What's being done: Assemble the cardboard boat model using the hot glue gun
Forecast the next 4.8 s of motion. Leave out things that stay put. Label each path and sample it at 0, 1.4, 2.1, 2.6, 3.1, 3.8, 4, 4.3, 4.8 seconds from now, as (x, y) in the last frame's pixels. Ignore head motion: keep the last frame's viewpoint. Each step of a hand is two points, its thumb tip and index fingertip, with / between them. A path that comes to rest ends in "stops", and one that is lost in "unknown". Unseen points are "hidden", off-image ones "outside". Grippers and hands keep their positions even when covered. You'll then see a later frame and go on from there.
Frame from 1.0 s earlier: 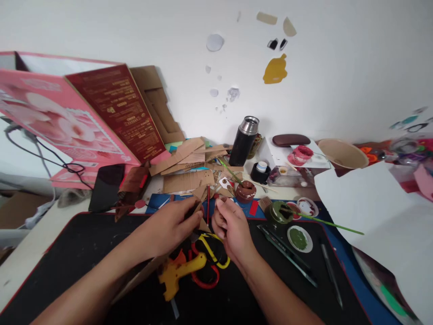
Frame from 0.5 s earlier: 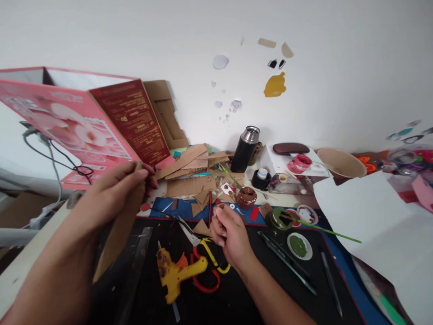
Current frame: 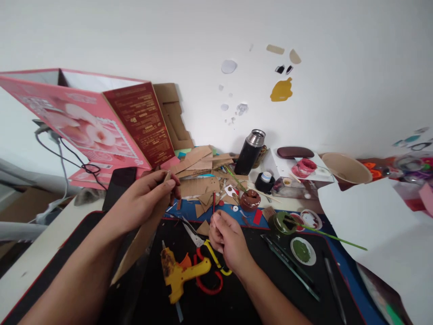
cardboard boat model: (144, 232) (174, 244) (193, 219) (194, 220) (193, 220) (191, 219) (190, 221) (191, 224) (193, 228)
left hand: (180, 180)/(180, 191) (204, 195)/(203, 202) (182, 168)/(194, 174) (177, 168)/(184, 171) (173, 168)/(177, 172) (172, 167)/(172, 172) (172, 167)/(172, 172) (176, 170)/(175, 175) (182, 172)/(182, 179)
right hand: (215, 212)/(216, 227) (185, 244)/(185, 226) (191, 238)/(188, 221) (208, 225)/(193, 231) (207, 224)/(191, 236) (205, 225)/(190, 239) (207, 226)/(187, 233) (206, 226)/(186, 232) (207, 227)/(183, 229)

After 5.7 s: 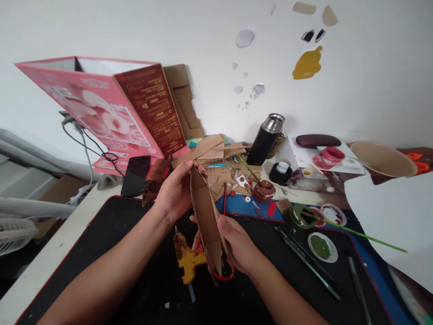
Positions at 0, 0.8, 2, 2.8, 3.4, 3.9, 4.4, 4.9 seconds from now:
cardboard boat model: (205, 218) (206, 217) (209, 214) (218, 210) (210, 213) (206, 217) stops
left hand: (195, 161)/(194, 166) (195, 159)/(195, 165) (190, 159)/(184, 168) (199, 195)/(190, 204) (192, 159)/(199, 164) (194, 160)/(193, 168) (186, 152)/(189, 160) (189, 156)/(192, 162)
right hand: (219, 214)/(191, 221) (218, 215)/(193, 223) (221, 212)/(194, 220) (230, 204)/(203, 210) (222, 210)/(196, 218) (218, 215)/(193, 224) stops

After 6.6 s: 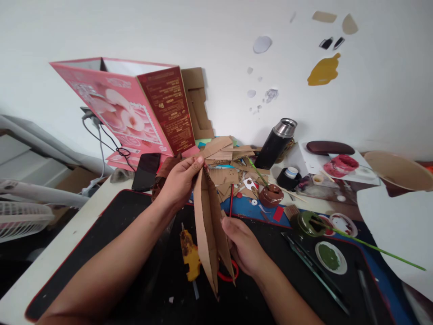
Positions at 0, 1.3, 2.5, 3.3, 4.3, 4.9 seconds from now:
left hand: (208, 156)/(206, 168) (215, 164)/(217, 171) (223, 172)/(220, 168) (230, 175)/(222, 174) (237, 201)/(238, 182) (235, 197)/(243, 184)
right hand: (221, 218)/(214, 236) (223, 209)/(216, 227) (222, 209)/(218, 227) (217, 215)/(211, 226) (209, 222)/(210, 228) (209, 221)/(209, 228)

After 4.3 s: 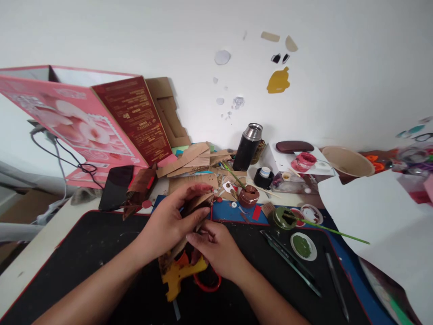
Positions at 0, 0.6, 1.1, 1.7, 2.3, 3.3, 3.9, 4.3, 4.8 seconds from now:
cardboard boat model: (183, 237) (181, 235) (176, 220) (178, 207) (196, 188) (197, 251) (180, 260) (176, 256) (176, 268)
left hand: (210, 208)/(210, 189) (208, 205)/(215, 190) (185, 175)/(181, 166) (178, 174)/(173, 162) (171, 169)/(159, 172) (190, 213)/(203, 202) (175, 224)/(196, 218) (188, 226)/(194, 212) (205, 242)/(205, 222)
right hand: (183, 234)/(187, 239) (183, 234)/(187, 240) (180, 239)/(176, 230) (190, 226)/(188, 221) (212, 207)/(210, 211) (208, 230)/(210, 243) (181, 250)/(188, 255) (211, 210)/(213, 217) (209, 212)/(211, 213)

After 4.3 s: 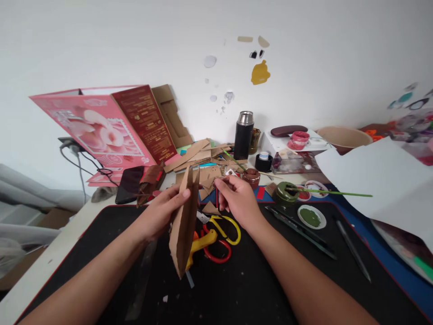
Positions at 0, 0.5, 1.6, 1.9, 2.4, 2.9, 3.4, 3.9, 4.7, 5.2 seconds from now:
cardboard boat model: (185, 221) (185, 230) (185, 222) (182, 222) (183, 217) (174, 212) (169, 211) (169, 230) (186, 215) (186, 216)
left hand: (193, 188)/(199, 188) (209, 202)/(210, 197) (210, 206)/(207, 195) (208, 201)/(203, 188) (205, 203)/(195, 187) (188, 180)/(193, 182) (177, 173)/(191, 177) (194, 189)/(197, 206) (207, 205)/(197, 187) (207, 206)/(198, 187)
right hand: (213, 178)/(216, 189) (211, 180)/(214, 185) (228, 172)/(231, 184) (216, 178)/(217, 187) (212, 180)/(214, 186) (216, 178)/(223, 195) (190, 212)/(193, 211) (214, 176)/(215, 185) (214, 179)/(218, 189) (216, 179)/(224, 191)

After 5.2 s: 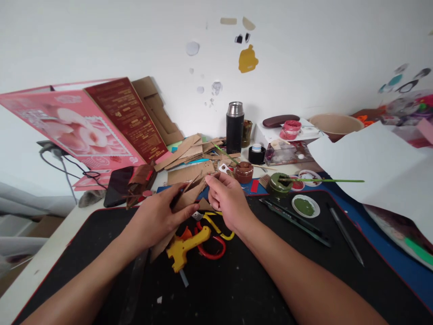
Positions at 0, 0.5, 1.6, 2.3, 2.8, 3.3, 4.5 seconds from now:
cardboard boat model: (176, 215) (175, 216) (175, 216) (173, 213) (168, 218) (162, 212) (156, 206)
left hand: (198, 204)/(190, 184) (198, 203)/(193, 185) (198, 202)/(192, 185) (194, 197)/(192, 180) (177, 180)/(192, 186) (167, 172)/(185, 177) (157, 167)/(179, 170)
right hand: (205, 175)/(214, 187) (204, 175)/(214, 187) (204, 177)/(213, 184) (208, 170)/(209, 182) (211, 177)/(218, 186) (201, 182)/(210, 193) (189, 187)/(197, 205)

